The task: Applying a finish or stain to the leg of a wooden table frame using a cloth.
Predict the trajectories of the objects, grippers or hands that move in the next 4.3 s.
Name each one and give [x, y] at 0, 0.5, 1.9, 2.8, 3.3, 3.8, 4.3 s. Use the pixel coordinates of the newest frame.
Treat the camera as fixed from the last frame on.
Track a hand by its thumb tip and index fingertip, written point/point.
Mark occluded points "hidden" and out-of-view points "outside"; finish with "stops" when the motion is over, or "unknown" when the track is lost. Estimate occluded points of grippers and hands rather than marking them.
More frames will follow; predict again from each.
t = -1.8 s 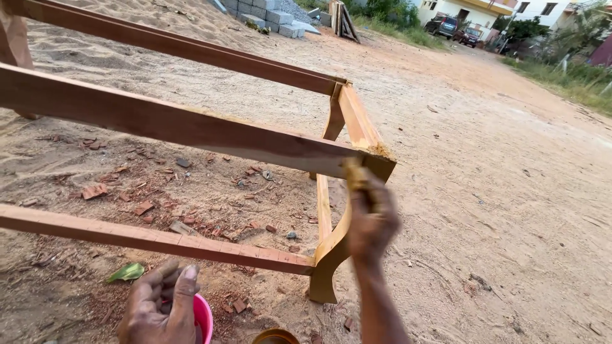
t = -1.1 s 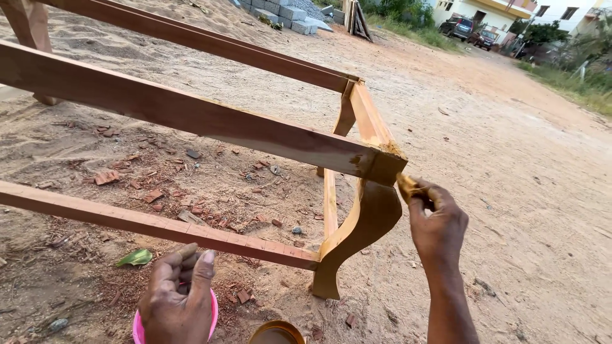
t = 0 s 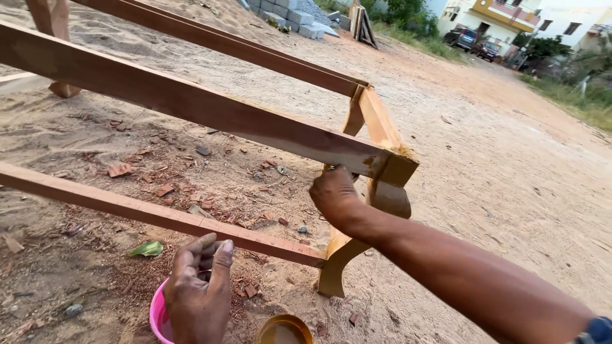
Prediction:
folded ochre-stained cloth: [342, 171] [357, 180] hidden [368, 187] [358, 240] [348, 299] [328, 335]
left hand: [226, 246]/[211, 243] [224, 246]/[210, 243] [223, 249]/[209, 245] [226, 251]/[213, 245] [230, 244]/[215, 239] [223, 247]/[209, 238] [254, 246]/[245, 245]
right hand: [333, 196]/[339, 200] [341, 199]/[340, 193] [364, 202]/[367, 204] [358, 208]/[363, 207] [364, 212]/[376, 216] [362, 300]/[348, 288] [339, 340]/[337, 325]

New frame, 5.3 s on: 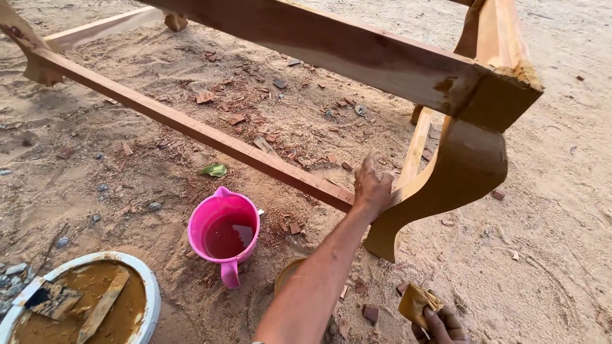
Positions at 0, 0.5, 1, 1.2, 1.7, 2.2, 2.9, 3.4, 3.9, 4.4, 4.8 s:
folded ochre-stained cloth: [418, 304] [417, 297] [429, 307] [418, 309] [375, 244] [483, 142] [425, 162] [307, 270] [287, 282] [309, 266] [316, 270]
left hand: [388, 174]/[373, 151] [379, 204]/[367, 226] [311, 182]/[320, 185] [226, 164]/[240, 166] [162, 146]/[170, 142] [159, 146]/[160, 146] [150, 144]/[153, 142] [134, 139]/[143, 137] [130, 142]/[143, 136] stops
right hand: [430, 311]/[432, 298] [431, 307]/[432, 298] [442, 319]/[452, 304] [429, 319]/[441, 299] [375, 252]/[387, 232] [490, 146]/[488, 136] [422, 163]/[427, 154] [315, 270]/[315, 258] [296, 281]/[291, 273] [319, 269]/[319, 260] [328, 272]/[326, 262]

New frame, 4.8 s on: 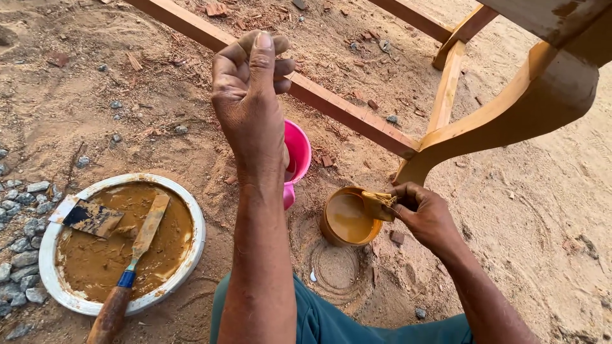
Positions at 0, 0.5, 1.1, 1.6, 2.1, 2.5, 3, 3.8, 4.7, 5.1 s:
folded ochre-stained cloth: [379, 204] [386, 209] [393, 212] [404, 214] [408, 127] [409, 136] [445, 128] [435, 109] [407, 135] [433, 133]
right hand: [392, 206]/[388, 198] [399, 212]/[394, 202] [405, 216]/[403, 208] [415, 220]/[413, 211] [413, 117]/[402, 115] [413, 121]/[417, 123] [450, 114]/[452, 113] [445, 98]/[429, 113] [412, 124]/[409, 132] [441, 128]/[441, 125]

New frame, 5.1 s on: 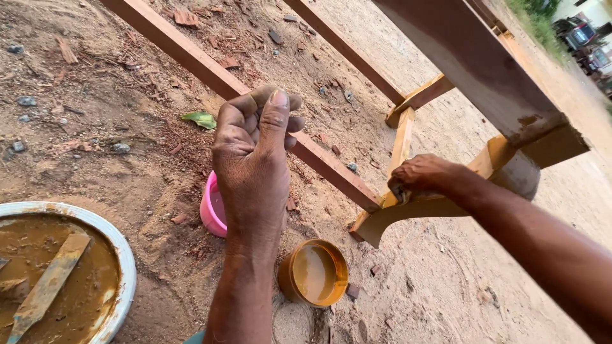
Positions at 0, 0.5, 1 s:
folded ochre-stained cloth: [400, 191] [459, 186] [390, 179]
left hand: [279, 102]/[275, 95] [282, 102]/[280, 98] [312, 123]/[309, 117]
right hand: [407, 188]/[408, 184] [471, 180]/[444, 177] [403, 190]/[395, 177]

